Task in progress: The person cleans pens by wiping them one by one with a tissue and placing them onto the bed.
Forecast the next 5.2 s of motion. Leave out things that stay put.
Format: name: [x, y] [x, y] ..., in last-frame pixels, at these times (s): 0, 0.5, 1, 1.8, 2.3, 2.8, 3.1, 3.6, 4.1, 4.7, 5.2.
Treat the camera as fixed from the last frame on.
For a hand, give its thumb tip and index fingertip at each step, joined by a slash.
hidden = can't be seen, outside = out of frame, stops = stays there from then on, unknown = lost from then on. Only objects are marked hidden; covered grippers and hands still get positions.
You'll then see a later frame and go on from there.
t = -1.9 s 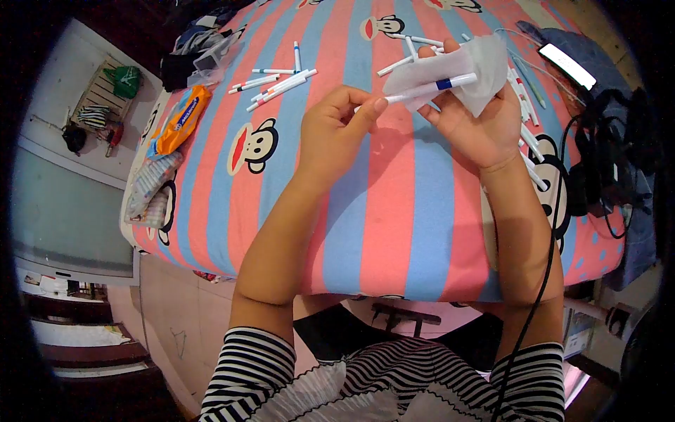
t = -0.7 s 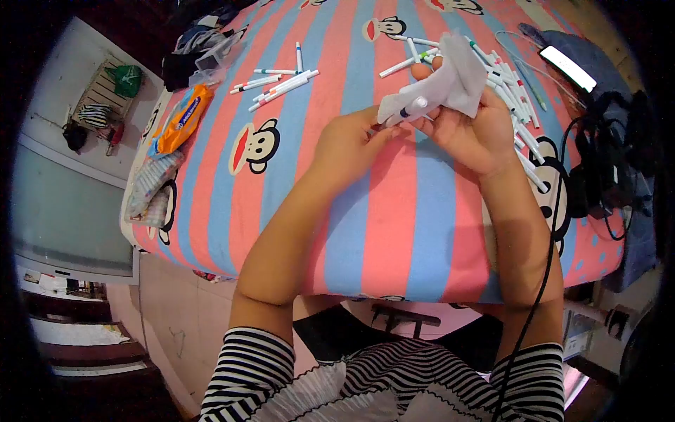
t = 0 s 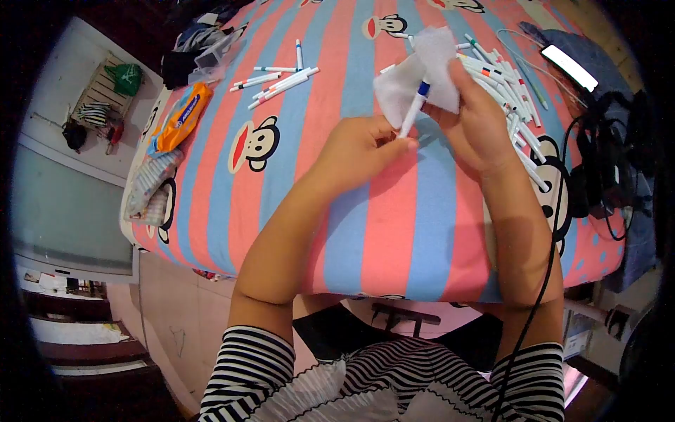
white tissue: [420, 76] [391, 96] [448, 73] [412, 100] [416, 94] [422, 92] [420, 92] [423, 94] [429, 85] [480, 56] [481, 57]
white pen with navy band: [416, 105] [405, 77] [409, 52] stops
white pen with coral band: [256, 80] [256, 80] [256, 80] [256, 80] [256, 80] hidden hidden hidden [274, 79] [320, 128] [314, 69]
white pen with teal band: [298, 55] [298, 55] [298, 55] [298, 55] [298, 55] [298, 55] [307, 47] [351, 48] [335, 57] [412, 134] [414, 125]
white pen with light blue band: [275, 70] [275, 70] [275, 70] [275, 70] [275, 70] [275, 70] [301, 62] hidden hidden hidden [381, 135]
white pen with orange band: [285, 81] [285, 81] [285, 81] [285, 81] [285, 81] [285, 81] [310, 68] [315, 72] [323, 77] [405, 148] [410, 146]
white pen with purple band: [293, 80] [293, 80] [293, 80] [293, 80] [293, 80] [293, 80] [319, 68] [325, 73] [332, 78] [407, 152] [409, 153]
white pen with pink band: [276, 93] [276, 93] [276, 93] [276, 93] [276, 93] [276, 93] [276, 93] [276, 93] [279, 95] [329, 166] [330, 165]
left hand: [409, 146]/[407, 141] [394, 126]/[395, 130] [404, 74]/[399, 81] [501, 369]/[519, 345] [462, 375]/[464, 356] [253, 93]/[250, 67] [289, 75]/[301, 51] [346, 50]/[353, 44] [336, 84]/[323, 72] [397, 150]/[389, 126] [300, 96]/[300, 94]
right hand: [459, 60]/[426, 56] [405, 99]/[394, 100] [488, 63]/[456, 51] [428, 86]/[415, 90] [447, 85]/[427, 80] [443, 75]/[420, 74] [443, 76]/[417, 74] [445, 77]/[423, 75] [452, 70]/[433, 66] [509, 50]/[496, 45] [511, 58]/[495, 51]

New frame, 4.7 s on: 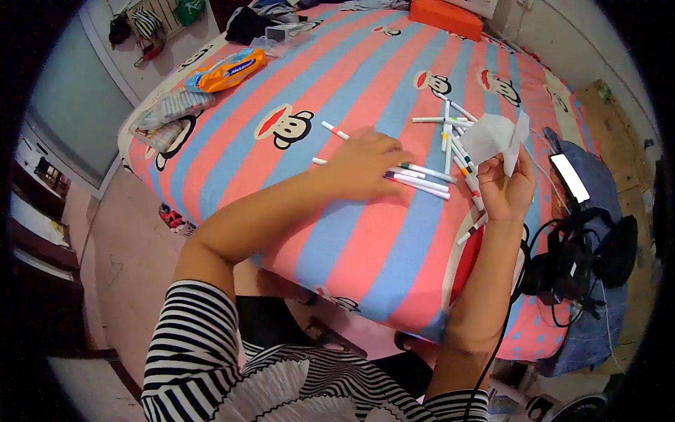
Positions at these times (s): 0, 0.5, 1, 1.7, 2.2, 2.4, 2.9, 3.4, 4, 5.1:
white tissue: [496, 139] [496, 140] [455, 126] [451, 131] [467, 128] [487, 130] [442, 134] [436, 134] [482, 123] [487, 127]
white pen with coral band: [350, 139] [368, 92] [446, 128] [459, 135] [455, 143] [456, 144] [460, 134] [465, 127] [457, 135] [450, 137]
left hand: [403, 182]/[405, 161] [349, 107]/[348, 106] [427, 141]/[434, 151] [431, 154]/[435, 176] [424, 146]/[418, 174] [424, 146]/[417, 173] [426, 164]/[431, 162] [427, 157]/[432, 169] [425, 149]/[422, 141] [421, 143]/[420, 143]
right hand: [519, 143]/[511, 136] [518, 150]/[509, 140] [477, 144]/[466, 124] [471, 132]/[461, 124] [486, 134]/[479, 124] [502, 135]/[496, 128] [454, 138]/[449, 128] [448, 140]/[444, 129] [505, 140]/[493, 127] [496, 137]/[493, 127]

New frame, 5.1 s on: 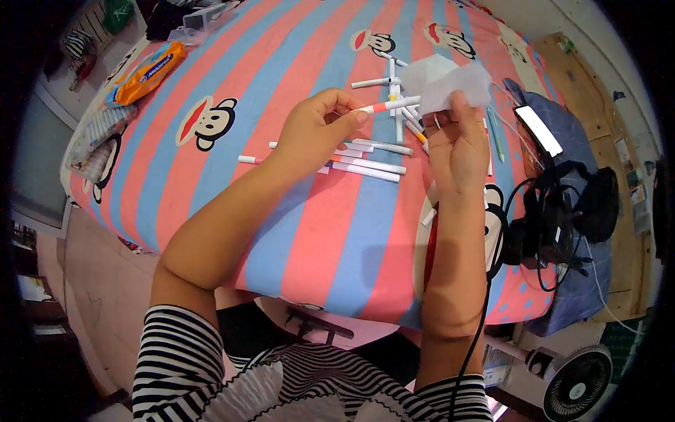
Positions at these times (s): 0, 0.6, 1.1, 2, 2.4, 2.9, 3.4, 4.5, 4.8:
white tissue: [445, 84] [438, 89] [373, 107] [376, 120] [434, 100] [434, 100] [426, 98] [470, 101] [463, 102]
white pen with coral band: [399, 103] [381, 98] [329, 81] [381, 105] [394, 114] [407, 114] [394, 98] [376, 134] [376, 134]
left hand: [362, 115]/[361, 113] [351, 99]/[349, 94] [315, 65]/[315, 54] [360, 139]/[355, 76] [373, 135]/[364, 122] [369, 118]/[367, 140] [359, 100]/[368, 135] [361, 75]/[356, 69] [339, 133]/[337, 123]
right hand: [459, 96]/[453, 84] [466, 102]/[453, 89] [397, 108]/[382, 106] [376, 116]/[370, 108] [454, 94]/[439, 90] [469, 97]/[448, 86] [457, 95]/[434, 84] [499, 107]/[485, 99] [492, 107]/[479, 98]

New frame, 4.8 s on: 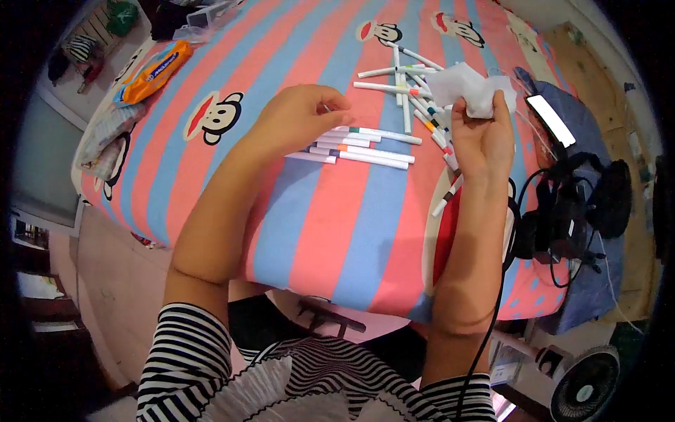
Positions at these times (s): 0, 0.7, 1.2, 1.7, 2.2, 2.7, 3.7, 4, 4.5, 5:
white tissue: [470, 89] [428, 86] [390, 97] [443, 79] [391, 92] [412, 84] [421, 84] [408, 89] [442, 77] [477, 79]
white pen with teal band: [382, 134] [393, 60] [408, 86] [391, 99] [399, 97] [409, 94] [409, 96] [411, 96] [396, 84] [375, 97]
left hand: [344, 123]/[342, 112] [354, 92]/[356, 92] [370, 118]/[364, 115] [368, 113]/[361, 108] [367, 111]/[357, 100] [368, 106]/[368, 114] [374, 113]/[373, 114] [371, 116]/[369, 108] [358, 90]/[361, 96] [352, 90]/[354, 90]
right hand: [501, 93]/[487, 85] [452, 94]/[439, 72] [382, 97]/[376, 94] [463, 74]/[450, 74] [384, 93]/[378, 94] [419, 83]/[411, 80] [430, 83]/[420, 79] [418, 85]/[408, 79] [470, 82]/[449, 74] [500, 80]/[482, 72]

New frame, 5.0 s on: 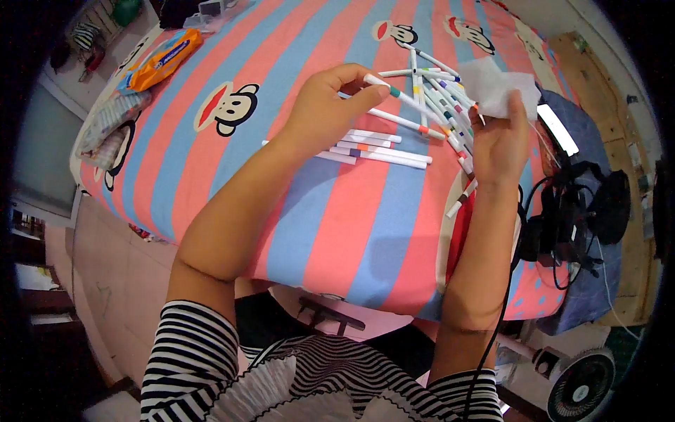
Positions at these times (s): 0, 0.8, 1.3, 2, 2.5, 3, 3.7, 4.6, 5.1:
white tissue: [498, 89] [439, 76] [456, 111] [457, 96] [458, 100] [479, 99] [462, 103] [444, 110] [490, 120]
white pen with teal band: [405, 99] [434, 95] [449, 93] [485, 88] [452, 107] [465, 110] [442, 104] [436, 105] [423, 80]
left hand: [383, 90]/[382, 89] [389, 66]/[457, 84] [357, 151]/[488, 172] [426, 114]/[428, 122] [416, 140]/[416, 142] [416, 135]/[416, 143] [390, 112]/[389, 102] [398, 109]/[389, 96] [391, 81]/[385, 71]
right hand: [520, 92]/[502, 82] [438, 98]/[425, 89] [460, 95]/[444, 84] [485, 87]/[462, 71] [474, 91]/[459, 76] [497, 90]/[485, 79] [482, 98]/[472, 79] [441, 100]/[437, 107] [521, 105]/[494, 96]

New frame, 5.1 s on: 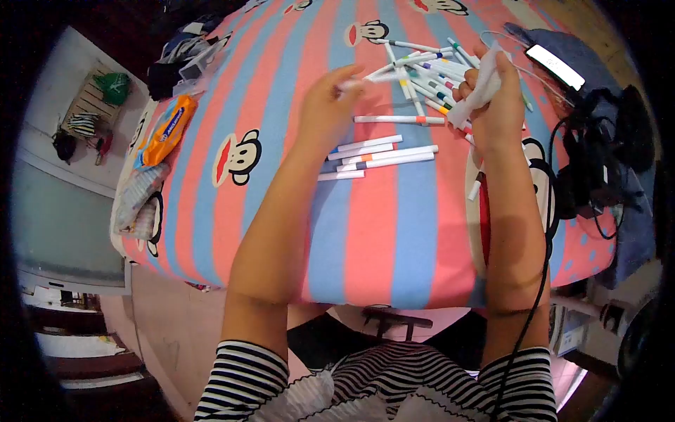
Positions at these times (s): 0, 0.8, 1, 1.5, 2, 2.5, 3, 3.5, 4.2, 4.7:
white tissue: [478, 87] [472, 88] [470, 83] [453, 75] [407, 76] [407, 80] [433, 69] [406, 82] [447, 59] [448, 57]
white pen with teal band: [385, 78] [390, 104] stops
white pen with light blue band: [366, 143] [366, 143] [364, 145] [367, 80] [392, 85] [399, 87] [411, 95] [410, 86] [417, 97] [415, 96]
left hand: [367, 86]/[359, 78] [340, 133]/[339, 132] [334, 156]/[333, 150] [344, 103]/[348, 106] [374, 108]/[388, 116] [388, 123]/[391, 131] [393, 124]/[400, 133] [388, 125]/[389, 131] [396, 122]/[395, 128] [436, 253]/[473, 260]
right hand: [500, 58]/[473, 60] [488, 69]/[473, 63] [488, 73]/[472, 65] [467, 65]/[452, 62] [442, 70]/[416, 65] [399, 99]/[389, 96] [450, 63]/[436, 60] [396, 103]/[387, 98] [464, 57]/[450, 57] [465, 56]/[453, 57]

